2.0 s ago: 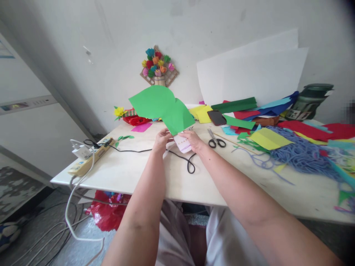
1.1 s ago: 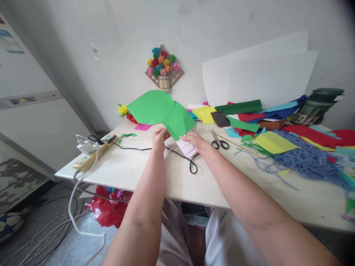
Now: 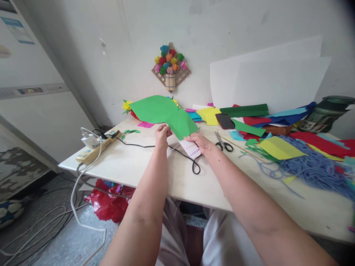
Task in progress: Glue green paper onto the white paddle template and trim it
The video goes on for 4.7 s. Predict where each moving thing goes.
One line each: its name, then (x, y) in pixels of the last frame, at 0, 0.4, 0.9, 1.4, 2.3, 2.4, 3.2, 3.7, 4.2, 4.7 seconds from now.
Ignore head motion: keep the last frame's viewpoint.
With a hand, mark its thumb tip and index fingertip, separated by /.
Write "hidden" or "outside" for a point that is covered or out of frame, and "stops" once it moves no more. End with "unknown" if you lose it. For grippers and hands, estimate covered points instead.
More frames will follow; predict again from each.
white paddle template with green paper glued on: (168, 117) (166, 117) (166, 116) (167, 117) (179, 109) (179, 109) (179, 109) (171, 105) (169, 102) (168, 105)
left hand: (169, 126)/(168, 127) (166, 124)/(165, 127) (165, 123)/(164, 126) (165, 125)/(163, 126) (181, 131)/(180, 130) (180, 131)/(181, 130) (184, 131)/(184, 134) (181, 129)/(180, 131) stops
right hand: (184, 140)/(189, 139) (183, 140)/(188, 141) (183, 141)/(187, 141) (183, 142)/(186, 141) (185, 134)/(188, 135) (185, 134)/(188, 135) (185, 133)/(187, 134) (186, 134)/(186, 134) (184, 134)/(184, 134) (182, 135)/(182, 136)

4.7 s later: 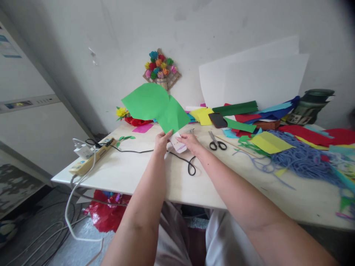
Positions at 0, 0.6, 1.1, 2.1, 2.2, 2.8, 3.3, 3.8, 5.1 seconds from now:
white paddle template with green paper glued on: (160, 109) (161, 110) (158, 111) (168, 106) (168, 107) (170, 98) (168, 109) (163, 109) (155, 109)
left hand: (173, 131)/(173, 132) (173, 131)/(172, 131) (172, 131)/(172, 130) (169, 128)/(167, 129) (170, 129)/(168, 129) (166, 127)/(167, 127) (179, 132)/(178, 126) (179, 131)/(178, 129) (171, 130)/(169, 127)
right hand: (175, 138)/(176, 138) (175, 140)/(175, 141) (174, 141)/(175, 142) (178, 135)/(180, 139) (178, 134)/(181, 138) (181, 131)/(181, 134) (186, 131)/(184, 131) (176, 138)/(177, 132) (214, 142)/(214, 138)

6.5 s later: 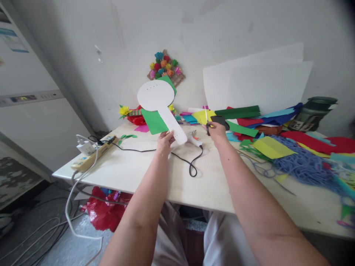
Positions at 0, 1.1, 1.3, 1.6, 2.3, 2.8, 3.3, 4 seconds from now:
white paddle template with green paper glued on: (161, 107) (170, 103) (167, 108) (163, 120) (162, 122) (165, 125) stops
black-handled scissors: (208, 124) (199, 126) (199, 127) (199, 129) (198, 125) (201, 142) (202, 147) (201, 147)
left hand: (174, 131)/(172, 129) (155, 125)/(169, 123) (154, 125)/(161, 122) (158, 126)/(158, 125) (157, 128)/(156, 127) stops
right hand: (202, 124)/(204, 124) (192, 127)/(196, 123) (192, 130)/(196, 125) (193, 137)/(195, 128) (194, 129)/(196, 125) (198, 144)/(197, 146) (201, 152)/(200, 151) (195, 150)/(199, 148)

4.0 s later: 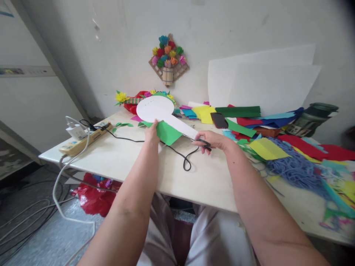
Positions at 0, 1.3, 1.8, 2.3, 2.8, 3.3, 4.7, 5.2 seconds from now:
white paddle template with green paper glued on: (164, 117) (163, 118) (163, 117) (156, 112) (160, 113) (164, 115) stops
black-handled scissors: (198, 142) (195, 141) (195, 140) (188, 137) (191, 139) (194, 138) stops
left hand: (157, 119)/(155, 119) (156, 120)/(154, 120) (156, 120)/(154, 121) (150, 119)/(148, 118) unknown
right hand: (191, 144)/(195, 142) (188, 145)/(192, 138) (187, 144)/(192, 139) (185, 143)/(189, 130) (188, 143)/(187, 134) (191, 138)/(189, 134) (192, 140)/(191, 127) (191, 140)/(190, 134)

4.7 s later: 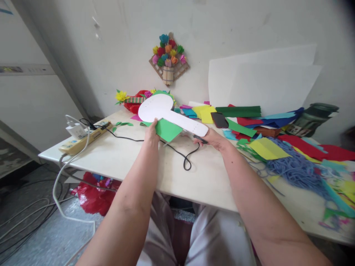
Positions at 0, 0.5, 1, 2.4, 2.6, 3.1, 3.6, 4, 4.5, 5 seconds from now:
right hand: (192, 140)/(192, 126) (192, 139)/(191, 133) (191, 140)/(191, 131) (191, 141)/(191, 136) (191, 141)/(191, 135) (191, 139)/(192, 136) (191, 139)/(192, 136) (191, 140)/(191, 135) (191, 140)/(192, 135) (193, 139)/(193, 120)

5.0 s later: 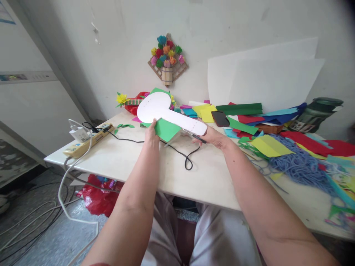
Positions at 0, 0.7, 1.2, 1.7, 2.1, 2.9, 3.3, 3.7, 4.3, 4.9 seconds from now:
black-handled scissors: (195, 136) (195, 136) (193, 137) (195, 137) (196, 137) (198, 137) (203, 140) (202, 136) (201, 136) (199, 136)
right hand: (194, 139)/(193, 120) (196, 137)/(193, 124) (195, 136)/(192, 129) unknown

